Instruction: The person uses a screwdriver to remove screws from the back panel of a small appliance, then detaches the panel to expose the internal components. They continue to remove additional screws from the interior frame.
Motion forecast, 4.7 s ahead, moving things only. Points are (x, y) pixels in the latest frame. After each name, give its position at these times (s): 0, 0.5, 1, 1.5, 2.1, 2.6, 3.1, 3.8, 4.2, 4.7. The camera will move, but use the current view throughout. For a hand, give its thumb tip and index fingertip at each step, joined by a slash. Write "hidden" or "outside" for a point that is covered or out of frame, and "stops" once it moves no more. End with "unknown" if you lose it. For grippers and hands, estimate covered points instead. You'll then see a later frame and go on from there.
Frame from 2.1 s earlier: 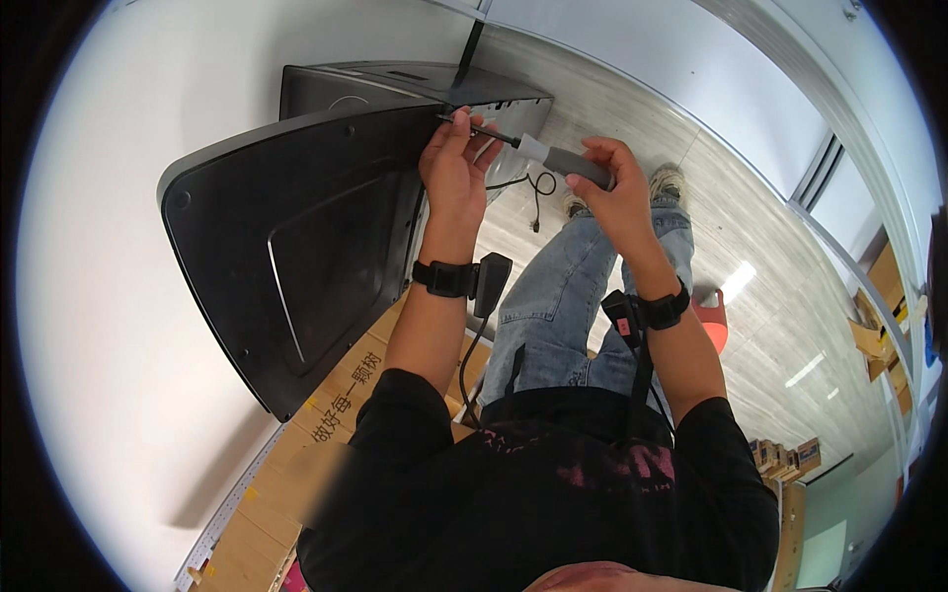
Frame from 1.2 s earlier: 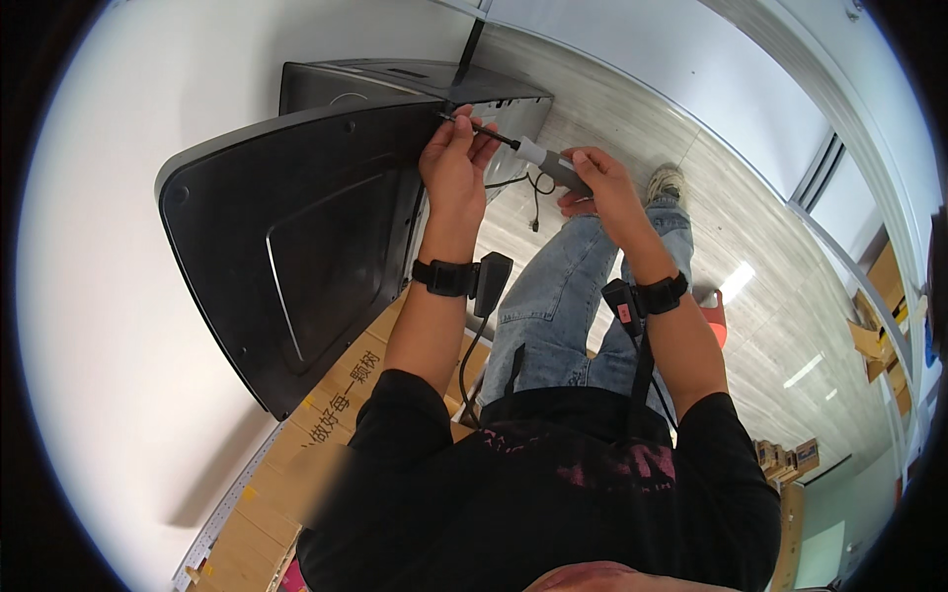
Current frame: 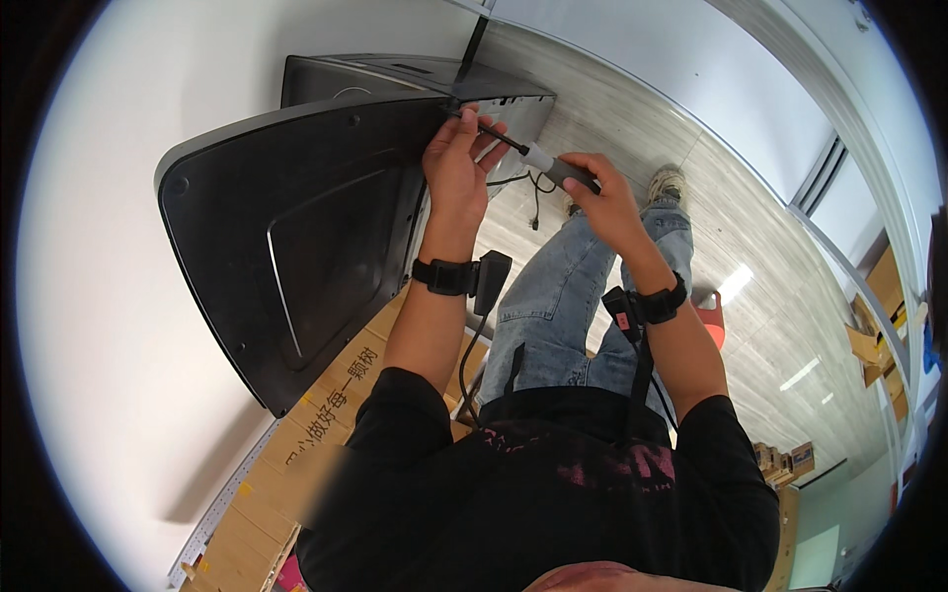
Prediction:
gray-handled screwdriver: (539, 160) (545, 161) (577, 171) (570, 140) hidden (847, 21) outside (245, 250) (261, 108) (352, 146)
black plastic back panel: (299, 246) (299, 246) (299, 246) (299, 246) (299, 246) (299, 246) (299, 246) (318, 302) (333, 288) (349, 326)
left hand: (468, 112)/(477, 108) (445, 114)/(472, 105) (463, 133)/(484, 133) (519, 192)/(520, 171) unknown
right hand: (568, 181)/(563, 159) (573, 185)/(571, 164) (586, 209)/(587, 181) (529, 193)/(556, 154) unknown

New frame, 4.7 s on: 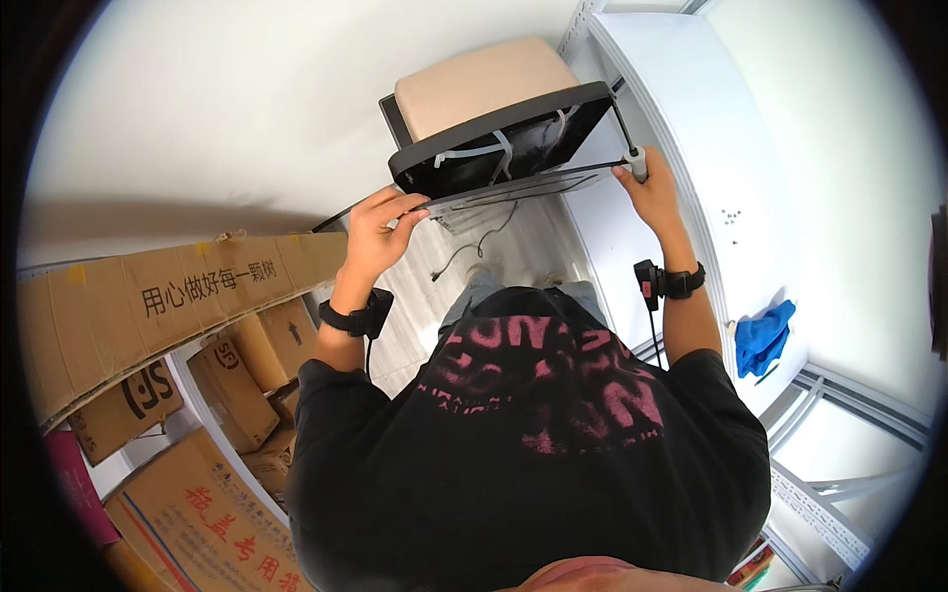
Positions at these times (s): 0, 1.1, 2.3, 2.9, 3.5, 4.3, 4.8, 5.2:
gray-handled screwdriver: (637, 160) (777, 106) (766, 156) (765, 158) (711, 200) (570, 219) (572, 209) (571, 207)
black plastic back panel: (518, 191) (610, 138) (721, 106) (722, 112) (724, 114) hidden hidden hidden
left hand: (424, 209)/(425, 197) (494, 184)/(494, 155) (668, 105)/(659, 111) (674, 118)/(652, 109) (580, 230)/(579, 222) (552, 181)/(562, 179) (551, 169)/(558, 163) (551, 168)/(558, 161)
right hand: (617, 165)/(630, 159) (751, 102)/(751, 105) (756, 162)/(758, 152) (756, 161)/(760, 158) (698, 213)/(706, 193) (573, 243)/(582, 228) (573, 232)/(584, 220) (575, 229)/(582, 219)

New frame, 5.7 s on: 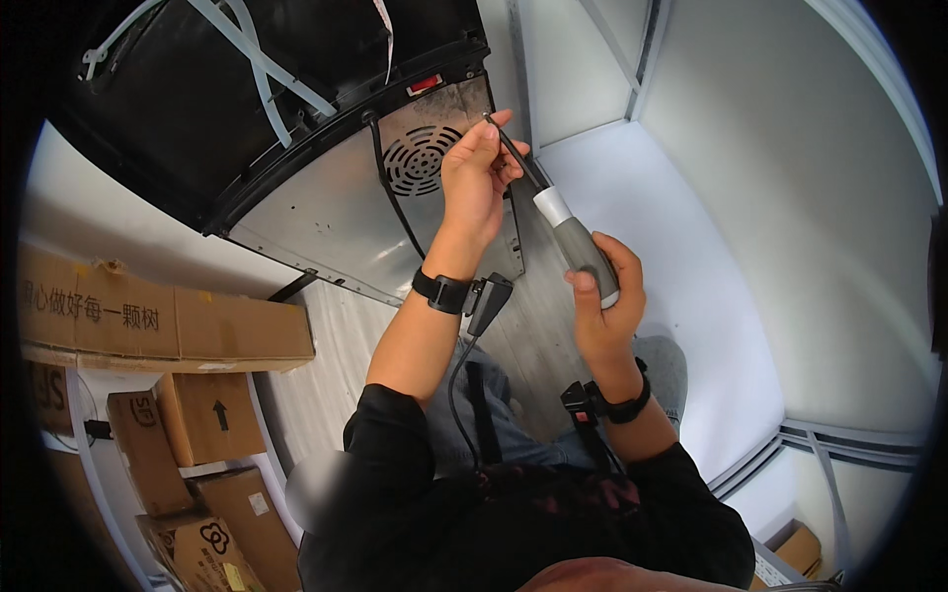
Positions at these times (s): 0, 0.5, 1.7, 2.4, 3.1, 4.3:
left hand: (489, 127)/(509, 114) (500, 130)/(519, 117) (517, 132)/(532, 143) (519, 133)/(536, 147) (515, 136)/(535, 144) (486, 118)/(524, 117)
right hand: (576, 271)/(597, 239) (545, 287)/(563, 253) (573, 281)/(609, 247) (568, 274)/(612, 238) (570, 281)/(608, 242) (584, 270)/(597, 243)

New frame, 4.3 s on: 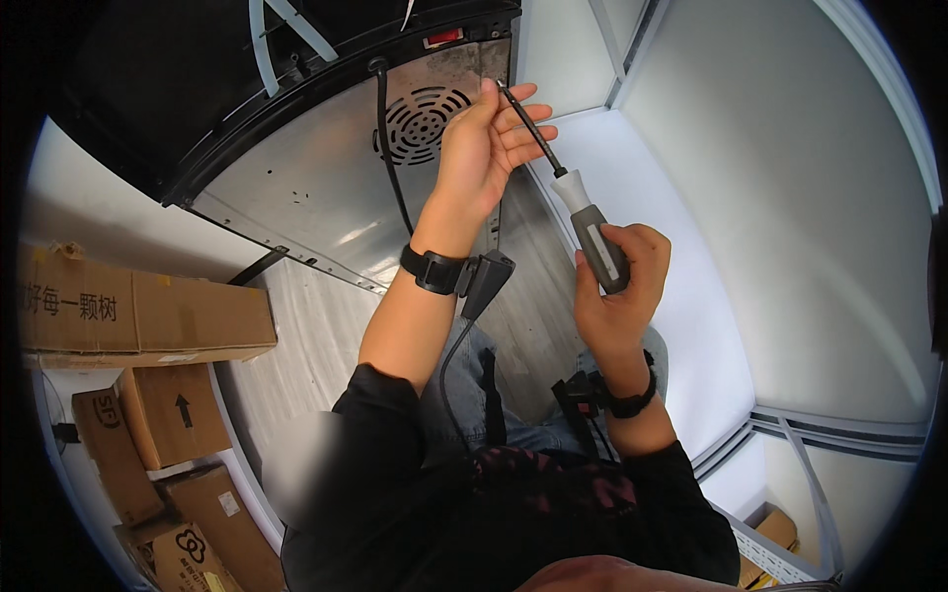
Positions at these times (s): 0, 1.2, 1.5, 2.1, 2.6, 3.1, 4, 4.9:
gray-handled screwdriver: (572, 192) (621, 219) (672, 264) (662, 350) (693, 335) (658, 259) (639, 243) (634, 239)
small metal screw: (499, 84) (547, 115) (626, 188) (665, 272) (682, 319) stops
left hand: (493, 86)/(531, 90) (534, 111)/(554, 115) (623, 182)/(628, 188) (633, 291)/(635, 290) (616, 290)/(621, 285) (608, 176)/(626, 182) (595, 159)/(609, 152) (586, 155)/(601, 150)
right hand: (589, 254)/(609, 226) (632, 272)/(657, 256) (682, 303)/(698, 282) (658, 360)/(658, 359) (685, 346)/(687, 342) (669, 303)/(673, 272) (656, 288)/(665, 269) (666, 279)/(657, 269)

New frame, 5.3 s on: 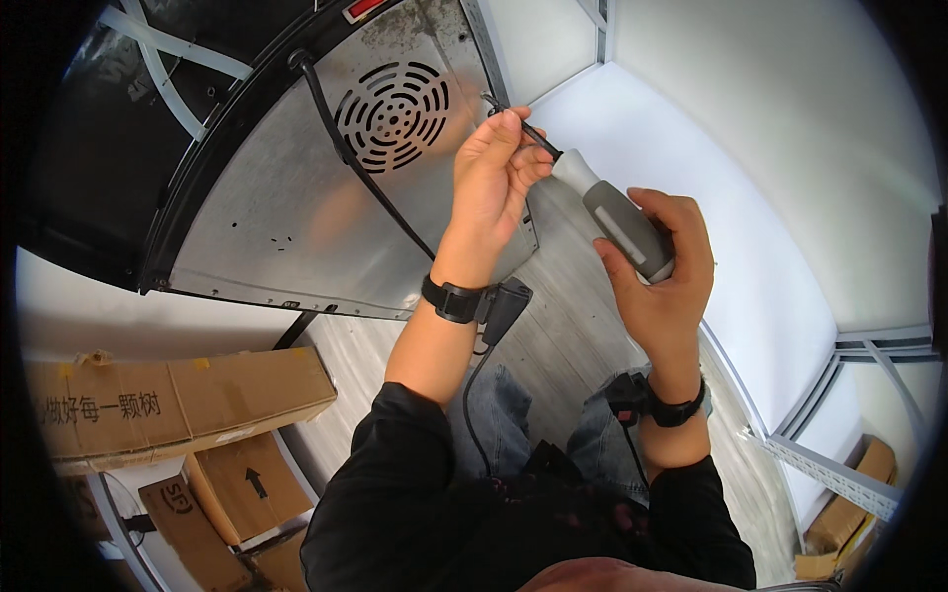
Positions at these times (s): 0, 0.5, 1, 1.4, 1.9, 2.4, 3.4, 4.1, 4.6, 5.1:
gray-handled screwdriver: (578, 176) (583, 173) (589, 175) (591, 176) (585, 188) (598, 201) (760, 252) (746, 234) (587, 234) (555, 217)
small metal screw: (486, 98) (488, 97) (490, 100) (490, 101) (494, 98) (500, 114) hidden (698, 255) stops
left hand: (506, 113)/(526, 114) (524, 117)/(545, 129) (542, 123)/(564, 142) (534, 119)/(553, 127) (522, 121)/(529, 101) (495, 111)/(535, 108) (684, 254)/(683, 253) (669, 243)/(667, 238) (514, 168)/(541, 163) (489, 148)/(508, 137)
right hand: (606, 235)/(641, 193) (614, 236)/(671, 189) (620, 234)/(677, 191) (629, 234)/(672, 189) (615, 228)/(632, 204) (635, 237)/(644, 220) (774, 279)/(771, 276) (761, 261)/(756, 259) (613, 267)/(615, 248) (588, 251)/(583, 235)

